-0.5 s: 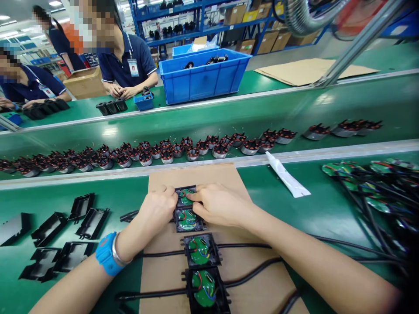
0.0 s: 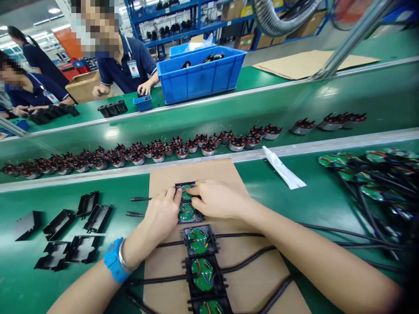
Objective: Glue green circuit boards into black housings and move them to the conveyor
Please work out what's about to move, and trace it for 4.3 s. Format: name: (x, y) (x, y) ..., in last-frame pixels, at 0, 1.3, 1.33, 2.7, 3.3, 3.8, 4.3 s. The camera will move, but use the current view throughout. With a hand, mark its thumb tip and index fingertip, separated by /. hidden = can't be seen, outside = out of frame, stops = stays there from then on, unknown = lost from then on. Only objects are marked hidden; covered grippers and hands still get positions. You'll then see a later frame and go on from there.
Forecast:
bunch of black housings with cabled boards: (199, 242) (199, 242) (199, 242) (199, 242) (199, 242) (202, 256) (192, 211)
round green circuit board with cables: (186, 192) (190, 193) (190, 194) (179, 195) (178, 196) (183, 196) hidden
left hand: (170, 206)/(180, 191) (184, 203)/(193, 194) (184, 204)/(194, 195) (170, 194)/(172, 197) (171, 195)/(172, 198) outside (165, 259)/(163, 204)
right hand: (195, 199)/(189, 197) (202, 191)/(206, 202) (202, 192)/(206, 201) (182, 205)/(179, 198) (179, 206)/(180, 201) outside/(244, 290) (261, 245)/(237, 192)

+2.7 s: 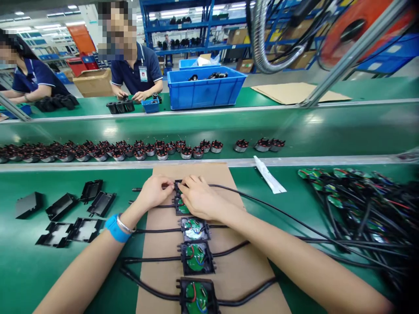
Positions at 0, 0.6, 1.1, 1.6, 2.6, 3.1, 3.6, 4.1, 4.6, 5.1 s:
bunch of black housings with cabled boards: (194, 229) (194, 229) (194, 244) (188, 205) (181, 127) (168, 133) stops
black plastic housing: (54, 234) (54, 234) (54, 234) (54, 234) (54, 234) (54, 234) (54, 234) (52, 237) (95, 265) (102, 261)
black plastic housing: (85, 230) (85, 230) (85, 230) (85, 230) (85, 230) (85, 230) (85, 230) (87, 232) (96, 239) (87, 238)
black plastic housing: (101, 204) (101, 204) (101, 204) (101, 204) (101, 204) (101, 204) (101, 204) (101, 206) (108, 207) (111, 205)
left hand: (172, 186)/(173, 189) (172, 187)/(173, 190) (151, 299)/(157, 288) (163, 240)/(165, 193) (168, 130)/(165, 125) (130, 166)/(134, 159) (40, 307)/(52, 285) (47, 248)/(58, 243) (83, 289)/(90, 288) (86, 284)/(86, 248)
right hand: (183, 195)/(180, 190) (180, 196)/(180, 192) (252, 294)/(229, 268) (247, 234)/(231, 189) (295, 86)/(295, 92) (207, 172)/(200, 160) (168, 218)/(164, 194) (96, 218)/(97, 214) (110, 222)/(106, 213) (115, 208)/(107, 209)

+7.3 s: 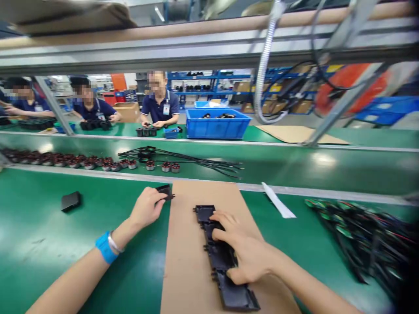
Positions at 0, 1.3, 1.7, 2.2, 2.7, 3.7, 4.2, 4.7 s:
black plastic housing: (236, 290) (243, 308) stops
black plastic housing: (222, 256) (234, 271) stops
black plastic housing: (206, 214) (217, 217) stops
black plastic housing: (164, 192) (208, 204) (210, 203) stops
round green circuit board with cables: hidden hidden hidden outside hidden (270, 224) (278, 200) (295, 234)
left hand: (164, 200)/(167, 197) (215, 207)/(208, 205) unknown
right hand: (239, 279)/(219, 246) (294, 258)/(289, 222) unknown

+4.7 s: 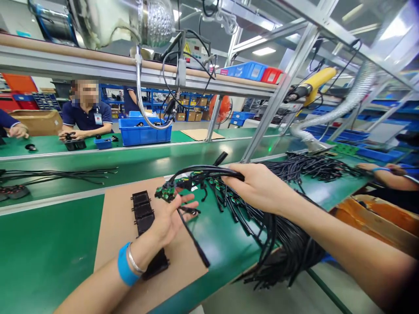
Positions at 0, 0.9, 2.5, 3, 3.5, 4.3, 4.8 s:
round green circuit board with cables: (166, 193) (152, 170) (141, 235) (153, 215) (141, 194) stops
round green circuit board with cables: hidden hidden hidden (153, 233) (149, 235) (150, 241) (144, 205)
left hand: (179, 192)/(184, 193) (167, 197)/(166, 180) (122, 243)/(132, 236) (140, 246)/(145, 231) (122, 200)/(123, 200) (138, 256)/(139, 245) (126, 210)/(127, 211)
right hand: (224, 176)/(232, 187) (236, 145)/(247, 158) unknown

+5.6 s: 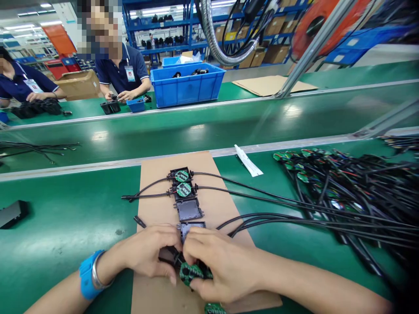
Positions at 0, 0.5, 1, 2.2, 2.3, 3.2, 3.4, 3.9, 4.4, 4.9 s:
round green circuit board with cables: (192, 273) (198, 207) (188, 207) stops
round green circuit board with cables: (204, 281) (204, 281) (204, 281) (205, 283) (203, 248) (192, 235) stops
round green circuit board with cables: (215, 309) (215, 309) (215, 309) (215, 309) (215, 309) (215, 309) (215, 309) (196, 268) stops
left hand: (185, 286)/(183, 260) (167, 210)/(168, 213) (161, 212)/(159, 216) (183, 277)/(185, 263) (179, 260)/(179, 251) (169, 235)/(168, 236) (177, 263)/(180, 253) (133, 285)/(131, 295) (145, 271)/(149, 264) (185, 228)/(187, 229)
right hand: (198, 281)/(197, 267) (205, 210)/(206, 202) (207, 207)/(201, 201) (217, 298)/(207, 255) (216, 241)/(217, 234) (218, 224)/(210, 226) (229, 253)/(222, 251) (229, 251)/(226, 256) (232, 256)/(225, 257) (238, 159)/(243, 163)

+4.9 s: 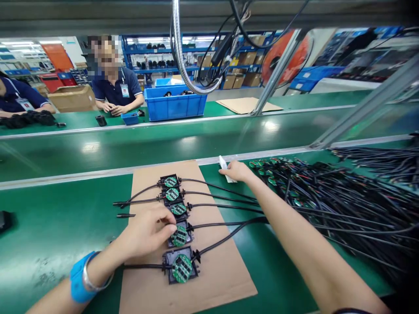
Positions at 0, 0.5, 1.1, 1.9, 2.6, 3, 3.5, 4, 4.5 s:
white glue tube: (227, 170) (198, 180) (194, 192) (177, 196) (162, 154) (161, 155) (168, 157) (170, 155) (175, 154)
left hand: (172, 225)/(174, 226) (196, 197)/(197, 196) (196, 205)/(195, 209) (181, 197)/(175, 206) (172, 202)/(174, 191) (171, 202)/(174, 191) (172, 201)/(174, 190) (172, 203)/(174, 192) (171, 206)/(174, 199)
right hand: (219, 166)/(224, 170) (198, 179)/(204, 182) (195, 200)/(197, 207) (174, 219)/(157, 196) (161, 142)/(165, 156) (159, 145)/(165, 158) (165, 147)/(172, 161) (168, 145)/(174, 159) (174, 145)/(178, 160)

